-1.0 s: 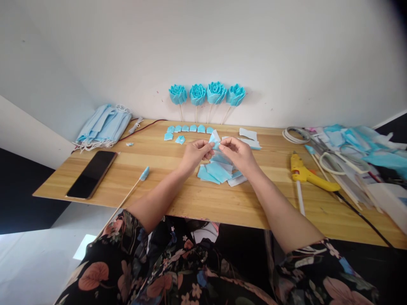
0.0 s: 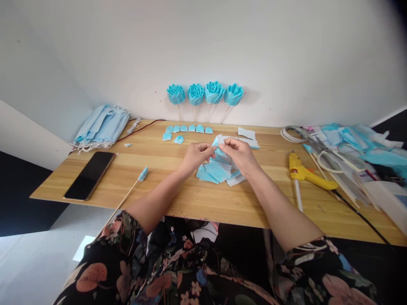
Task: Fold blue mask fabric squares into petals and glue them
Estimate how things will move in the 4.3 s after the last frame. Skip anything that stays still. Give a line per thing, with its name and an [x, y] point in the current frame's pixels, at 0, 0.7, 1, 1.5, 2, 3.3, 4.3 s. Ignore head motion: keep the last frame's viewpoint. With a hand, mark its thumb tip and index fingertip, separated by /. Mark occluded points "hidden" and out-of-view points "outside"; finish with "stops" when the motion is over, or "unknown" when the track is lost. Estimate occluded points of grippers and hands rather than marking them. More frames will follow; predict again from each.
yellow hot glue gun: [303, 173] [303, 173] [303, 173] [303, 173] [303, 173] [316, 142] [258, 142]
right hand: [218, 145]/[222, 150] [219, 143]/[222, 149] [218, 145]/[217, 144] [221, 140]/[224, 150] [219, 144]/[221, 149] [313, 144]/[305, 141] [265, 140]/[243, 139]

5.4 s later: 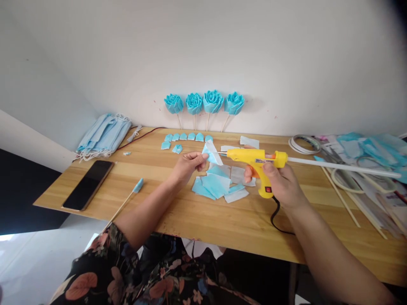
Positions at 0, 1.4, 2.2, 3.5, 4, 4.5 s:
right hand: [262, 162]/[243, 158] [267, 159]/[250, 166] [257, 160]/[244, 171] [254, 163]/[245, 170] [250, 165]/[245, 178] [241, 163]/[245, 142]

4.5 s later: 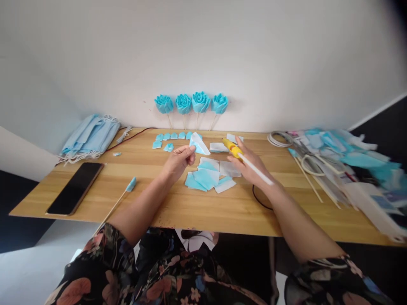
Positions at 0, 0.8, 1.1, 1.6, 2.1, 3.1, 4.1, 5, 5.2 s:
folded blue and white mask fabric piece: [198, 144] [205, 150] [203, 149] [202, 147] [205, 149] [204, 148] [206, 151] [203, 150] [200, 148]
yellow hot glue gun: [235, 151] [275, 169] stops
left hand: [197, 145]/[192, 160] [202, 151]/[197, 163] [204, 152]/[198, 162] [202, 149]/[197, 160] [205, 153]/[200, 162] [203, 151]/[199, 162] [203, 151]/[200, 155] [204, 153]/[200, 159] [199, 149]/[195, 157]
right hand: [228, 157]/[231, 138] [217, 156]/[213, 145] [203, 156]/[201, 142] [202, 152]/[202, 138] [204, 152]/[204, 136] [203, 154]/[205, 137] [203, 156]/[205, 138] [203, 156]/[205, 139] [208, 150]/[209, 135]

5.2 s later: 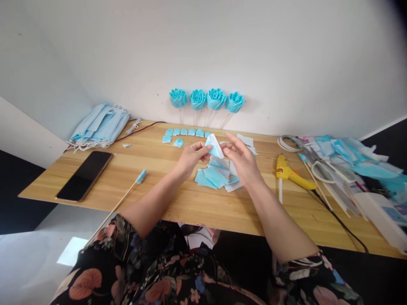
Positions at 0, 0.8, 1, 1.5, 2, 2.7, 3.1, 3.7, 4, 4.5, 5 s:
folded blue and white mask fabric piece: [214, 146] [212, 145] [212, 144] [213, 145] [214, 145] [215, 145] [214, 147] [215, 147] [217, 151] [219, 154] [218, 155]
left hand: [214, 146]/[208, 154] [213, 145]/[207, 152] [214, 146]/[208, 152] [217, 147]/[209, 153] [217, 149]/[211, 153] [221, 152]/[212, 156] [217, 152]/[211, 154] [216, 152]/[212, 154] [218, 157]/[214, 159] [220, 155]/[216, 160] [222, 156]/[216, 164]
right hand: [223, 148]/[224, 133] [218, 155]/[215, 154] [219, 154]/[216, 154] [219, 152]/[220, 145] [219, 152]/[219, 138] [218, 152]/[219, 137] [218, 154]/[218, 139] [219, 152]/[219, 139] [227, 146]/[222, 140] [225, 147]/[223, 147] [222, 150]/[222, 152]

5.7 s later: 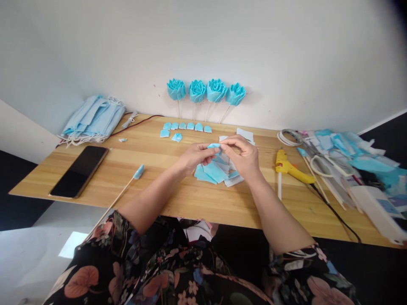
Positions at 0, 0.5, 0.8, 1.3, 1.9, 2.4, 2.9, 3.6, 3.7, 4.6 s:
left hand: [220, 149]/[214, 157] [221, 149]/[215, 160] [226, 153]/[213, 162] [221, 151]/[211, 159] [219, 149]/[212, 159] [215, 144]/[211, 157] [214, 143]/[213, 152] [220, 149]/[218, 151] [218, 148]/[216, 151] [215, 141]/[212, 147]
right hand: [223, 145]/[219, 146] [221, 146]/[220, 135] [222, 146]/[222, 133] [222, 146]/[220, 133] [225, 144]/[228, 126] [224, 146]/[224, 129] [225, 146]/[221, 131] [226, 146]/[222, 130] [227, 146]/[222, 130] [228, 143]/[225, 132]

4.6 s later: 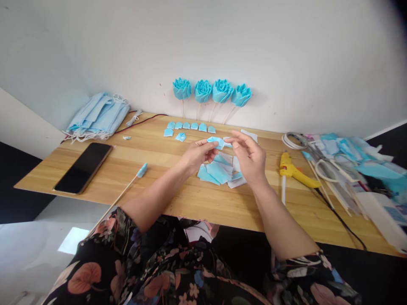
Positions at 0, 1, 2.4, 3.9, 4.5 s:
right hand: [234, 144]/[230, 133] [227, 144]/[226, 150] [232, 141]/[230, 153] [220, 151]/[220, 136] [230, 142]/[224, 136]

